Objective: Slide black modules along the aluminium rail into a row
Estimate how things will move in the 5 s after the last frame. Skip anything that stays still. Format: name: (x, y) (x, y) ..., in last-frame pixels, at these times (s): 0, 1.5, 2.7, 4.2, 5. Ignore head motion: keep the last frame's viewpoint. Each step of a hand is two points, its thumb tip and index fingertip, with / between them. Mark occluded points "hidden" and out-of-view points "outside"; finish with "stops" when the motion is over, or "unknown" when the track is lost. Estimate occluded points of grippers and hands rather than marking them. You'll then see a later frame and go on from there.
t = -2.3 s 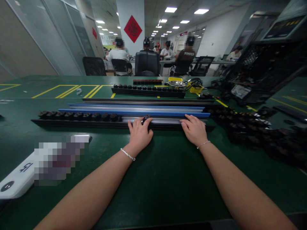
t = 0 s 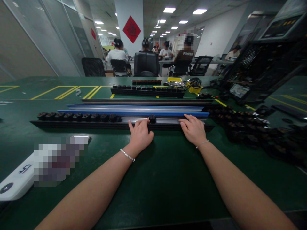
right hand: (182, 122)/(179, 122) (161, 130)/(156, 123) (163, 129)/(157, 123) (165, 128)/(159, 123) (166, 128)/(161, 123)

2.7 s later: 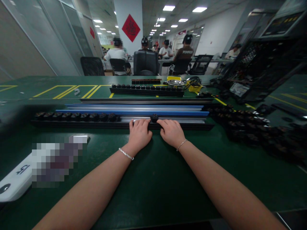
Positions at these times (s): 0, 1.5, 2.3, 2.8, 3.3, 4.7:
black plastic module: (154, 118) (157, 118) (158, 118) (158, 118) (159, 118) (161, 118)
right hand: (162, 129)/(157, 122) (165, 128)/(159, 122) (166, 128)/(161, 122) (167, 128)/(161, 122) (167, 127)/(161, 122) (169, 127)/(164, 122)

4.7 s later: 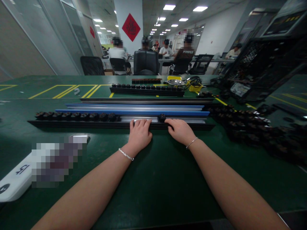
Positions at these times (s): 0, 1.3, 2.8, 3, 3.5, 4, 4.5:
black plastic module: (162, 118) (165, 118) (169, 118) (169, 118) (169, 118) (171, 118) (173, 118)
right hand: (169, 127)/(164, 122) (172, 126)/(167, 123) (176, 125)/(172, 123) (176, 125)/(172, 123) (176, 125)/(172, 123) (178, 125)/(174, 123) (179, 125)/(175, 124)

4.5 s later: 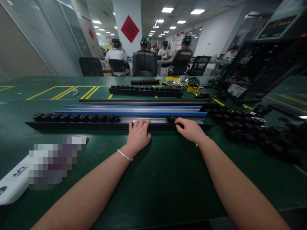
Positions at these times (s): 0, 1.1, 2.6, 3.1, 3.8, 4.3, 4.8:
black plastic module: (171, 119) (173, 119) (176, 118) (177, 119) (179, 119) (182, 119) (182, 119)
right hand: (177, 125)/(174, 124) (179, 125)/(176, 125) (182, 124)/(180, 126) (187, 125)/(181, 124) (188, 124)/(182, 124) (177, 119)/(179, 115) (178, 119)/(178, 117)

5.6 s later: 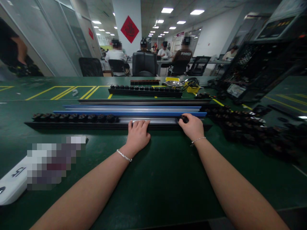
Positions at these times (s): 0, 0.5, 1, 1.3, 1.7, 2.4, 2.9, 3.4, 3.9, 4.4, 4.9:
black plastic module: (184, 119) (186, 119) (187, 119) (188, 118) (189, 118) (190, 118) (191, 118) (192, 118) (193, 118) (194, 118) (196, 118)
right hand: (181, 119)/(180, 117) (182, 119)/(182, 116) (185, 120)/(185, 116) (183, 118)/(185, 117) (185, 119)/(187, 115) (186, 119)/(188, 115) (187, 119)/(189, 114) (189, 119)/(190, 114) (189, 119)/(191, 114) (191, 119)/(192, 115) (192, 120)/(194, 115)

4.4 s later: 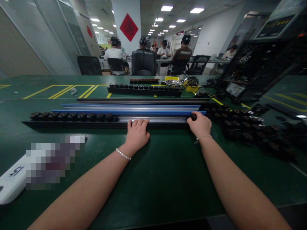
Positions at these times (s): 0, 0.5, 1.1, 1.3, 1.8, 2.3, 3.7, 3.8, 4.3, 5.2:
black plastic module: (194, 117) (196, 117) (198, 117) (198, 117) (200, 117) (201, 117) (205, 117) (205, 117) (207, 117) (208, 116)
right hand: (190, 118)/(192, 113) (192, 119)/(193, 114) (194, 119)/(195, 114) (194, 119)/(196, 114) (196, 119)/(197, 113) (197, 119)/(198, 114) (200, 119)/(203, 114) (200, 119)/(203, 114) (202, 119)/(204, 114) (203, 119)/(206, 114)

